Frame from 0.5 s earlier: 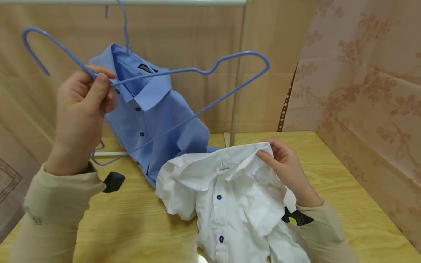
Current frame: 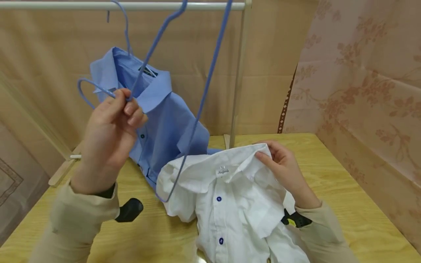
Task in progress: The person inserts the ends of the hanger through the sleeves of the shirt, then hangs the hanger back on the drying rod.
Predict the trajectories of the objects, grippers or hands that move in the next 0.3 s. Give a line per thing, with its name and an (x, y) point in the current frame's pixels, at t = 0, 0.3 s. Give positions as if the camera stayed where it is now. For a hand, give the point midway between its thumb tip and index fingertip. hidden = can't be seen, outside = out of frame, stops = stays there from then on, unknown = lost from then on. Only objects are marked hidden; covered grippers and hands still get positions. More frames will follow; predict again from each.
left hand: (126, 94) (135, 94)

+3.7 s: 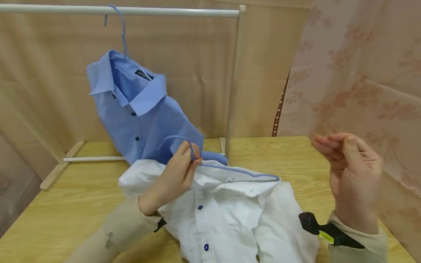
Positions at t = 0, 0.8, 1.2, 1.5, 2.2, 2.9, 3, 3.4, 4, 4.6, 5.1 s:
blue wire hanger: hidden (184, 150) (184, 151) (184, 153) (182, 154) (187, 162) (186, 161) (199, 169) (198, 159) (209, 164) (210, 145)

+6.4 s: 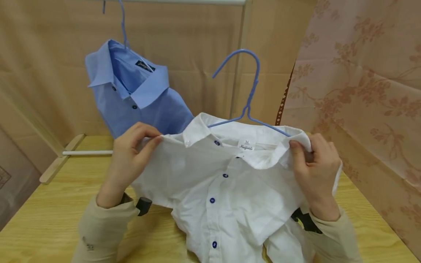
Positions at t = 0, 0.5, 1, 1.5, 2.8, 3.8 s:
blue wire hanger: (247, 113) (258, 106) (263, 103) (248, 113) (231, 117) (194, 114)
white button-up shirt: (230, 194) (230, 192) (232, 192) (231, 195) (222, 198) (202, 199)
left hand: (162, 139) (149, 133) (155, 136) (168, 139) (157, 143) (126, 131)
right hand: (298, 142) (306, 138) (307, 137) (301, 144) (285, 146) (267, 163)

